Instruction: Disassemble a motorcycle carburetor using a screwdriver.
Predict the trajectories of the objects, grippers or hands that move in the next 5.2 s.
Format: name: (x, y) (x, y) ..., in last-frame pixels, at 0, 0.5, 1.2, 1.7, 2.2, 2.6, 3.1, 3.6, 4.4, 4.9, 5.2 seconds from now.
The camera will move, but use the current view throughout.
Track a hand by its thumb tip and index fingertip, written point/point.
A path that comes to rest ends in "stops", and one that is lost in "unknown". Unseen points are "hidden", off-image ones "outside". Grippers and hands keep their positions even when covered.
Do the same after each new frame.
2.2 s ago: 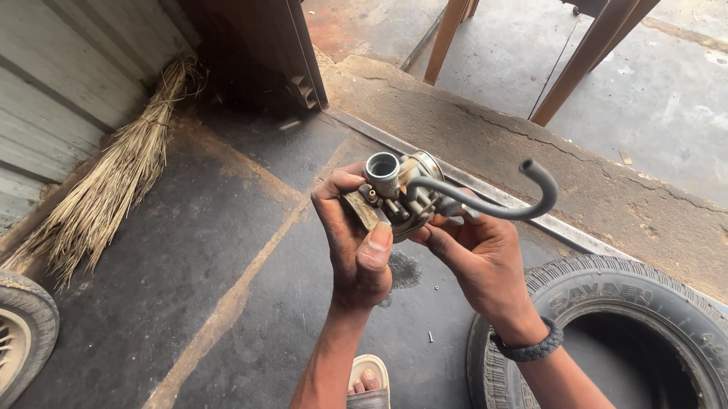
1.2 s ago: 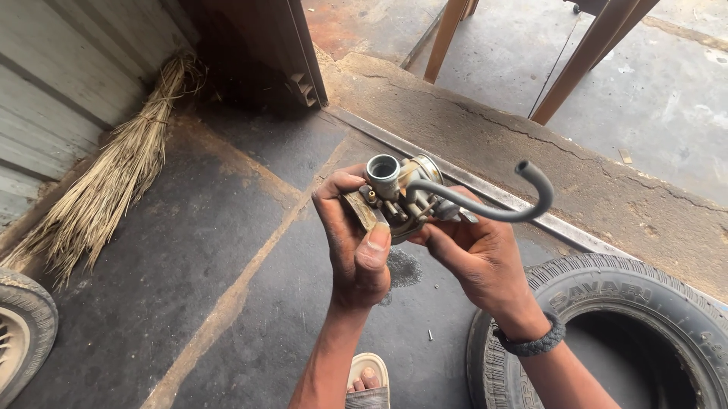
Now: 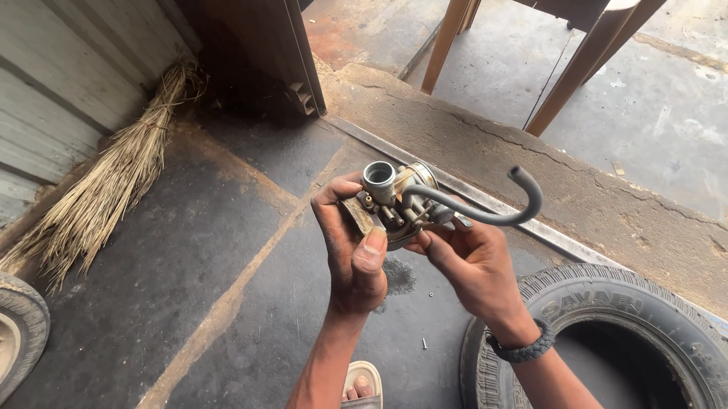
metal carburetor body with grey hose: (392, 203) (391, 204) (391, 204) (392, 203) (395, 206) (396, 206) (394, 210) (398, 219) (390, 219) (390, 216) (399, 213)
left hand: (377, 237)/(358, 188) (375, 239)/(357, 189) (375, 237)/(356, 187) (375, 237)/(358, 189) (380, 239)/(362, 190) (381, 242)/(362, 191) (378, 240)/(360, 191) (381, 244)/(367, 202) (371, 249)/(358, 203) (370, 252)/(354, 203) (398, 256)/(369, 207)
right hand: (424, 245)/(417, 214) (420, 247)/(416, 215) (422, 240)/(413, 217) (420, 249)/(420, 222) (421, 243)/(414, 220) (422, 249)/(412, 222) (425, 245)/(414, 216) (428, 252)/(416, 232) (420, 283)/(426, 276) (410, 264)/(406, 228) (409, 266)/(414, 212)

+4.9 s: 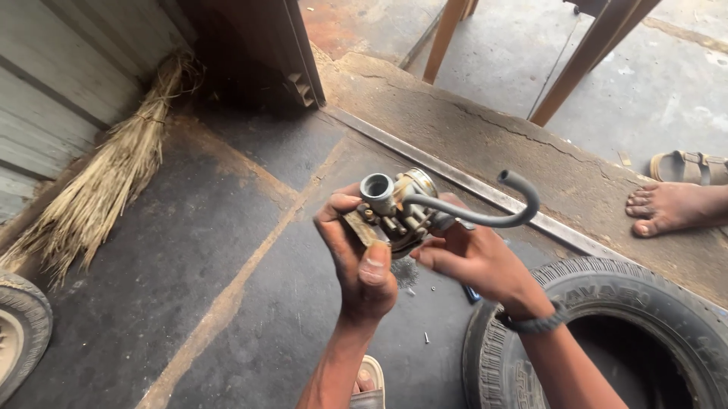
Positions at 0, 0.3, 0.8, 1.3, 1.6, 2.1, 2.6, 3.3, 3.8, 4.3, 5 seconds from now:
metal carburetor body with grey hose: (391, 212) (400, 210) (391, 200) (327, 215) (317, 244) (332, 269) stops
round metal float bowl: hidden (426, 231) (433, 236) (425, 229) (427, 216) (420, 240) (418, 241) (419, 243) (424, 240) (453, 191) (453, 180)
orange plastic float: hidden hidden (409, 234) (337, 228) (319, 252) (336, 277) (335, 278) (331, 278) (333, 281) (327, 276) (333, 276)
left hand: (371, 252)/(354, 200) (399, 255)/(369, 204) (384, 248)/(354, 200) (284, 218)/(320, 197) (291, 251)/(318, 240) (309, 273)/(331, 267) (308, 274)/(331, 266) (304, 275)/(326, 267) (304, 277)/(323, 269) (299, 271)/(318, 266) (303, 269)/(319, 266)
right hand: (411, 262)/(408, 224) (410, 264)/(416, 208) (410, 266)/(422, 205) (416, 255)/(425, 209) (422, 241)/(436, 205) (417, 259)/(429, 234) (415, 260)/(430, 235) (417, 263)/(429, 238) (419, 259)/(433, 235) (450, 210)/(464, 187) (457, 203)/(454, 180)

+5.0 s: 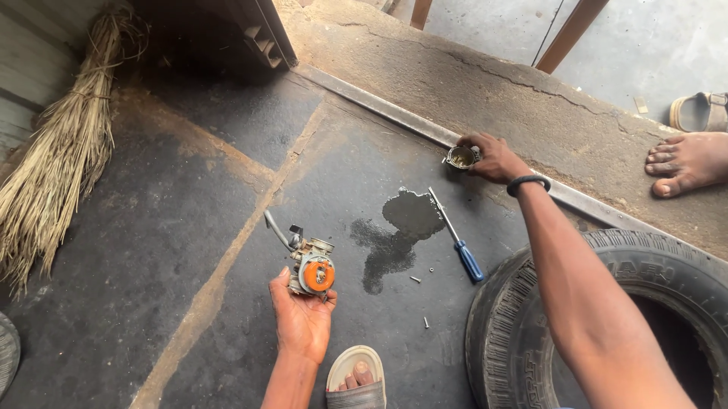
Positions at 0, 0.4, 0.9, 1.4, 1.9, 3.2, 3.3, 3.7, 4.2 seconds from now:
metal carburetor body with grey hose: (312, 266) (313, 265) (315, 263) (315, 264) (324, 256) (388, 242) (402, 242) (404, 246) (388, 244)
round metal float bowl: (462, 157) (462, 154) (461, 152) (459, 150) (461, 180) stops
blue-handled screwdriver: (456, 237) (456, 237) (456, 237) (456, 237) (464, 251) hidden hidden outside outside
orange plastic float: (318, 275) (320, 275) (322, 273) (321, 273) (331, 270) (391, 266) (406, 266) (406, 266) (388, 258)
left hand: (281, 271)/(302, 263) (283, 270)/(305, 264) (286, 268)/(307, 261) (286, 268)/(307, 261) (293, 257)/(321, 241) (332, 230)/(372, 216) (353, 231)/(376, 220) (362, 235)/(376, 235) (344, 234)/(380, 231)
right hand: (463, 173)/(459, 144) (466, 167)/(457, 144) (470, 168)/(457, 143) (468, 168)/(463, 136) (462, 262)/(480, 248) (480, 350)/(481, 335) (466, 286)/(464, 276) (431, 255)/(449, 246) (419, 268)/(417, 258)

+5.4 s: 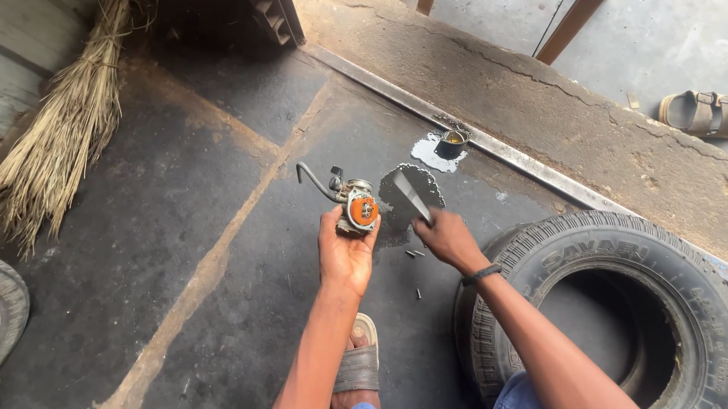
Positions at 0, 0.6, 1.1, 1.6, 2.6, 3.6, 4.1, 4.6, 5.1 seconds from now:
metal carburetor body with grey hose: (356, 207) (367, 211) (368, 213) (349, 218) (329, 196) (342, 181) (342, 180) (342, 181) (336, 175)
blue-handled screwdriver: (423, 211) (389, 203) (395, 198) (403, 199) (407, 295) (396, 279) stops
orange plastic float: (364, 210) (379, 218) (384, 220) (392, 219) (405, 233) stops
left hand: (334, 207)/(347, 201) (349, 219)/(370, 211) (352, 223)/(374, 213) (330, 224)/(344, 215) (290, 183)/(326, 176) (305, 174)/(325, 164) (308, 177)/(322, 161) (311, 174)/(325, 157) (306, 172)/(319, 155)
right hand: (414, 221)/(426, 226) (366, 228)/(393, 211) (376, 224)/(400, 223) (385, 226)/(411, 222) (428, 320)/(406, 294) (416, 302)/(395, 285) (416, 298)/(396, 283) (417, 298)/(391, 288) (414, 295)/(387, 288)

